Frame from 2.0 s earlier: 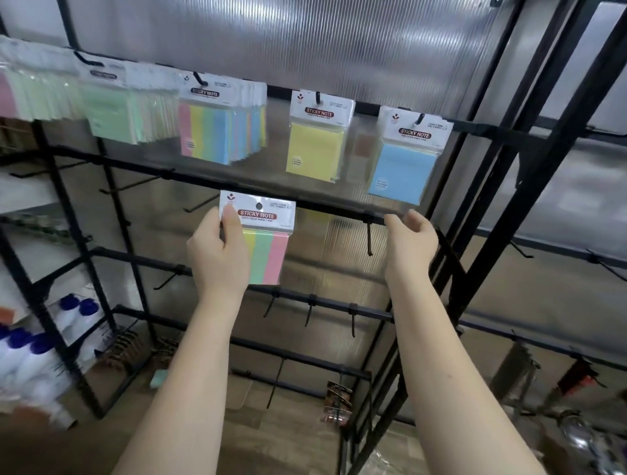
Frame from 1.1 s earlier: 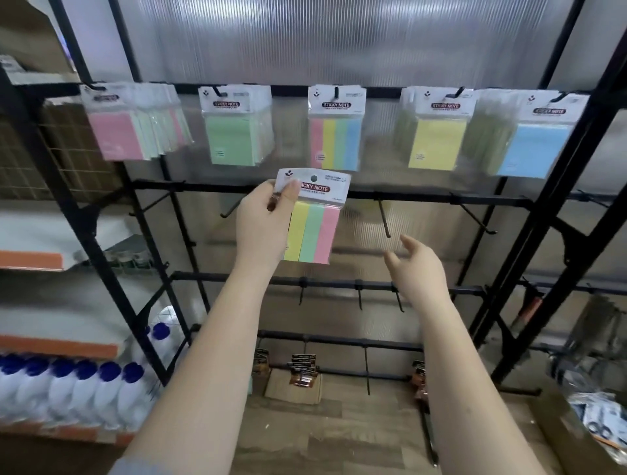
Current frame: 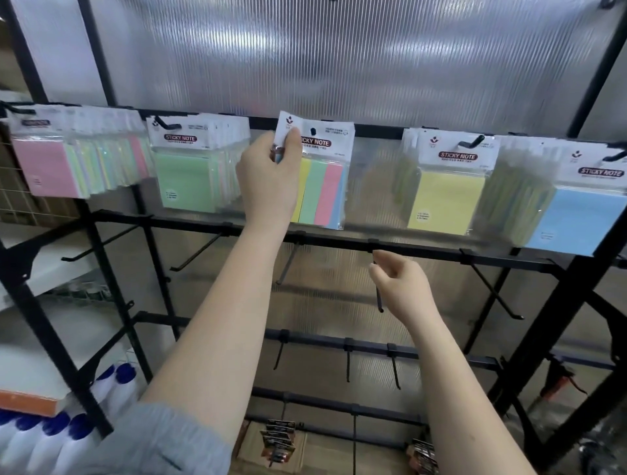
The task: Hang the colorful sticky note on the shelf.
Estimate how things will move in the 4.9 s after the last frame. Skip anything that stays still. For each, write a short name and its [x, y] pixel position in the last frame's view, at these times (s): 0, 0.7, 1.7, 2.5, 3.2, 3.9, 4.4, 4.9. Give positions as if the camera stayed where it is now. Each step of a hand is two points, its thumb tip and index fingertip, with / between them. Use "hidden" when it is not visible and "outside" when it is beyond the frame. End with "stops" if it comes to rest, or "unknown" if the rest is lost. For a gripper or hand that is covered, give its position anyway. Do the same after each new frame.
left hand: [295, 131]/[281, 164] [293, 135]/[279, 138] [242, 184]/[256, 188] [386, 202]/[390, 188] [410, 122]/[412, 126] [405, 142]/[407, 134] [414, 146]/[421, 138] [419, 131]/[420, 127]
right hand: [371, 262]/[374, 247] [370, 230]/[369, 220] [338, 191]/[378, 164] [490, 163]/[489, 155] [490, 140]/[481, 161] [472, 142]/[466, 150] [477, 153]/[464, 151] [484, 155]/[491, 149]

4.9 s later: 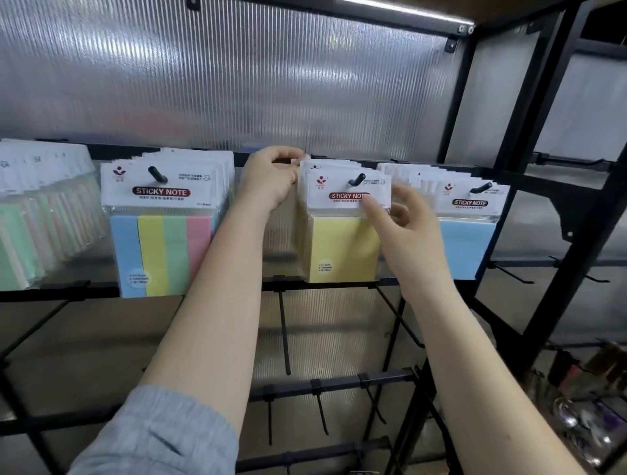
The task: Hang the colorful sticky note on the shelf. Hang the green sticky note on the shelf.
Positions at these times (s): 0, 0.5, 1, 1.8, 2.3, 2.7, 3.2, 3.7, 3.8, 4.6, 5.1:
left hand: [305, 162]/[305, 156] [320, 163]/[322, 160] [331, 147]/[332, 146] [429, 174]/[429, 174] [417, 171]/[421, 175] [364, 140]/[367, 149] [99, 102]/[126, 115] outside outside outside outside/[18, 137]
right hand: [368, 190]/[375, 182] [360, 211]/[375, 196] [416, 207]/[419, 199] [450, 218]/[482, 182] [463, 230]/[479, 207] [449, 255]/[467, 227] [250, 311]/[244, 312] [43, 295]/[59, 276] [33, 274]/[55, 254] outside outside

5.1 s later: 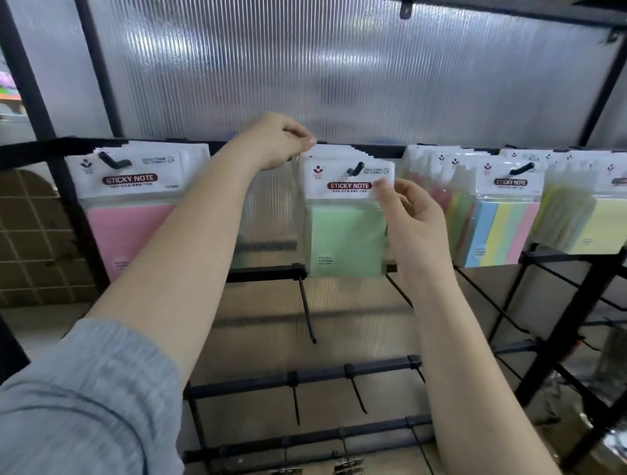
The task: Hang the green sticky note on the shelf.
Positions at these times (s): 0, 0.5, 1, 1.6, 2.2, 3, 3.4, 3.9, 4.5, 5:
left hand: [315, 139]/[316, 142] [329, 155]/[333, 152] [327, 144]/[330, 143] [314, 145]/[321, 143] [184, 93]/[198, 89] [162, 139]/[166, 141] [160, 142]/[157, 146] [162, 147]/[160, 148] [165, 135]/[166, 141] [170, 149]/[172, 147]
right hand: [378, 177]/[369, 183] [363, 207]/[378, 193] [325, 219]/[393, 178] [311, 233]/[390, 170] [336, 214]/[337, 204] [142, 210]/[180, 186] [151, 207]/[165, 187] [153, 221]/[179, 205] [160, 221]/[182, 203] [166, 222]/[183, 211]

